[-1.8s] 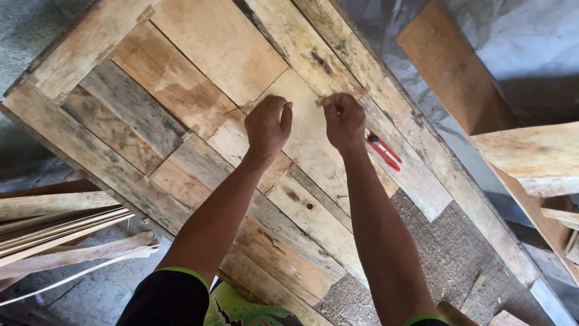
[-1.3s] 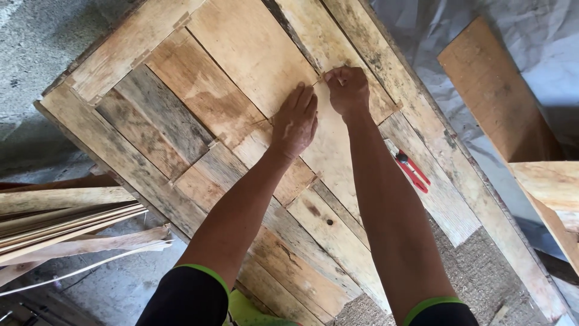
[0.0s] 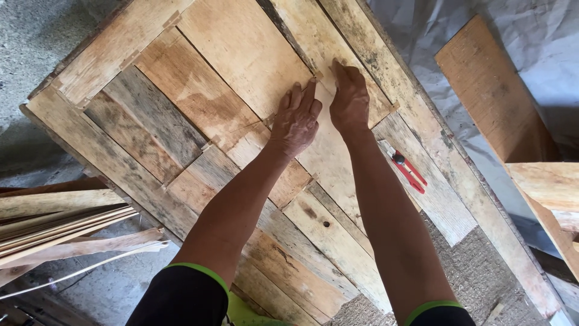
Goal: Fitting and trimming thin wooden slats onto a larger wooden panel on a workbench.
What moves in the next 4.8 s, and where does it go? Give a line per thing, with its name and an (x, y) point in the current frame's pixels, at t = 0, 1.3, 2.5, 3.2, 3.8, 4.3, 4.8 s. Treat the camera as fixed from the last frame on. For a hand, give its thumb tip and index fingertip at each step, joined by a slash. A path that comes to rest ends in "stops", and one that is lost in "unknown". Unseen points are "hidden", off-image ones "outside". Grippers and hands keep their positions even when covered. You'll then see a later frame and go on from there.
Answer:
red utility knife: (404, 168) (391, 166) (401, 198) (403, 200) (401, 195) stops
left hand: (311, 113)/(310, 101) (314, 120)/(315, 100) (387, 116)/(386, 94) (420, 91)/(419, 75) (400, 135)/(416, 101) (392, 156)/(404, 122) (396, 153)/(406, 116)
right hand: (341, 86)/(334, 61) (392, 175)/(404, 160) (410, 207)/(419, 197) (414, 203)/(424, 194) stops

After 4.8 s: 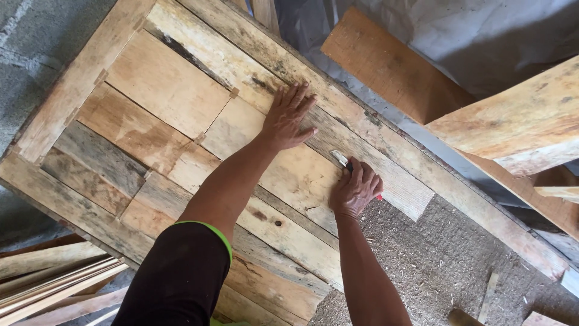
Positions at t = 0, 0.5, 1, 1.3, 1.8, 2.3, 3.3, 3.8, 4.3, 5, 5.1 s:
red utility knife: (348, 166) (349, 162) (347, 157) (347, 157) (346, 156) (346, 156) (346, 152) (347, 151) stops
left hand: (318, 130)/(315, 94) (321, 125)/(314, 88) (320, 122)/(318, 91) (321, 122)/(312, 84) (321, 120)/(312, 82) (316, 124)/(308, 87) (299, 152)/(289, 121) (255, 100)/(223, 71) (259, 101)/(222, 70) (256, 97)/(216, 70) (262, 109)/(226, 77)
right hand: (346, 169)/(350, 157) (346, 165)/(350, 153) (345, 161)/(349, 151) (344, 160)/(349, 150) (344, 159)/(349, 149) (343, 158)/(348, 147) (343, 156)/(346, 145) (344, 154)/(347, 143) (345, 153)/(350, 141) stops

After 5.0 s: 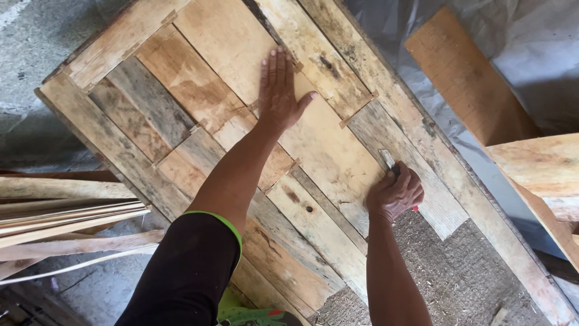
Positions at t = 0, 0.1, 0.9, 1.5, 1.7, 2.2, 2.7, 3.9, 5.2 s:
red utility knife: (394, 168) (394, 169) (398, 160) (399, 208) (390, 281) outside outside outside outside
left hand: (314, 90)/(283, 51) (317, 103)/(291, 61) (282, 182)/(263, 138) (228, 167)/(200, 132) (222, 165)/(191, 132) (231, 319)/(209, 287) (190, 311)/(178, 301) outside outside
right hand: (391, 170)/(399, 162) (391, 170)/(399, 163) (393, 161)/(401, 155) (393, 206)/(399, 201) (386, 281)/(392, 278) outside outside outside outside

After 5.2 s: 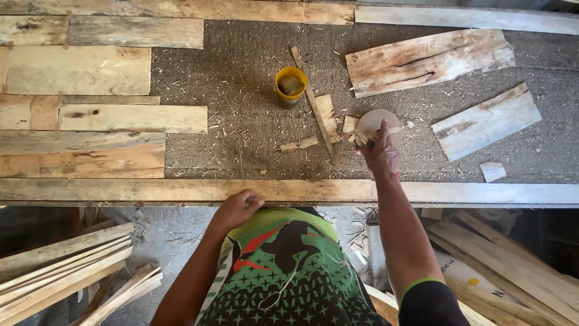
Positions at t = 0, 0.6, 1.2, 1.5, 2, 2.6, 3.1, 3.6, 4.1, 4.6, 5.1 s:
red utility knife: (393, 161) (428, 146) (400, 124) (387, 120) (399, 119) (344, 124) (369, 119) (345, 121) (352, 138) (324, 109) (322, 133)
roll of brown tape: (378, 131) (439, 142) stops
narrow wood scrap: (299, 144) (299, 144) (312, 137) (319, 134) (330, 129) (328, 120) (330, 120) (325, 118) hidden hidden hidden
square wood scrap: (350, 125) (350, 125) (350, 125) (350, 125) (350, 125) (351, 113) (360, 117) (334, 117) (333, 130) hidden hidden
rectangular wood scrap: (327, 116) (327, 116) (327, 116) (327, 116) (327, 116) (327, 116) (327, 116) (323, 103) (328, 121) (258, 187) (266, 189)
left hand: (262, 201)/(256, 197) (290, 147)/(294, 140) (317, 149)/(323, 150) (323, 166)/(331, 157) (322, 145)/(321, 144) (325, 130)/(322, 128) (323, 128)/(325, 132) (328, 124)/(323, 126) (333, 135)/(329, 136) (262, 196)/(263, 198) (265, 197)/(268, 196)
right hand: (359, 150)/(388, 119) (416, 146)/(449, 133) (403, 121)/(402, 125) (383, 118)/(382, 115) (399, 120)/(402, 120) (348, 128)/(351, 123) (355, 128)/(364, 123) (333, 127)/(345, 125) (337, 143)/(346, 138) (318, 113)/(324, 100) (317, 129)/(316, 136)

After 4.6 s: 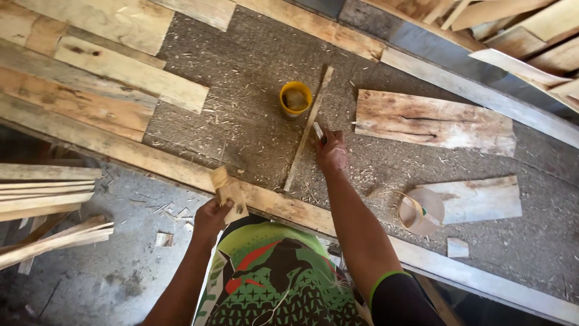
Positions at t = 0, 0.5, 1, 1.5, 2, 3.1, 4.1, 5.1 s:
red utility knife: (322, 139) (312, 161) (260, 193) (302, 167) (328, 184) (186, 216) (264, 200) (308, 231)
long thin wood strip: (308, 128) (308, 128) (308, 128) (315, 133) (339, 126) (126, 212) hidden hidden
rectangular wood scrap: (230, 195) (237, 200) (239, 187) (175, 230) (175, 231) (152, 221) hidden hidden
left hand: (231, 203)/(233, 205) (234, 205)/(238, 205) (237, 189)/(244, 184) (176, 227)/(179, 223) (174, 229)/(177, 226) (159, 223)/(159, 224) (167, 196)/(160, 204) (205, 216)/(204, 224)
right hand: (315, 140)/(325, 130) (308, 156)/(305, 162) (253, 200)/(258, 193) (297, 175)/(309, 166) (319, 175)/(322, 172) (186, 224)/(185, 216) (256, 208)/(258, 199) (299, 240)/(304, 231)

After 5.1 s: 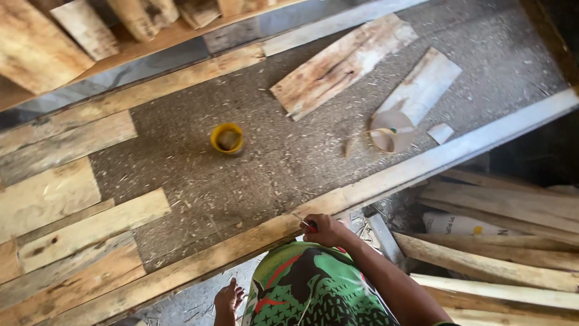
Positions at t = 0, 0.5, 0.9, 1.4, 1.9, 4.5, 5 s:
red utility knife: (308, 225) (362, 231) (368, 228) (376, 226) (432, 154) outside outside
left hand: (234, 277)/(239, 284) (276, 262)/(272, 273) (306, 243)/(302, 244) (299, 202)/(295, 206) (287, 177)/(291, 180) unknown
right hand: (306, 239)/(306, 228) (360, 242)/(365, 239) (378, 252)/(384, 253) (373, 230)/(375, 230) (427, 140)/(431, 135) outside outside

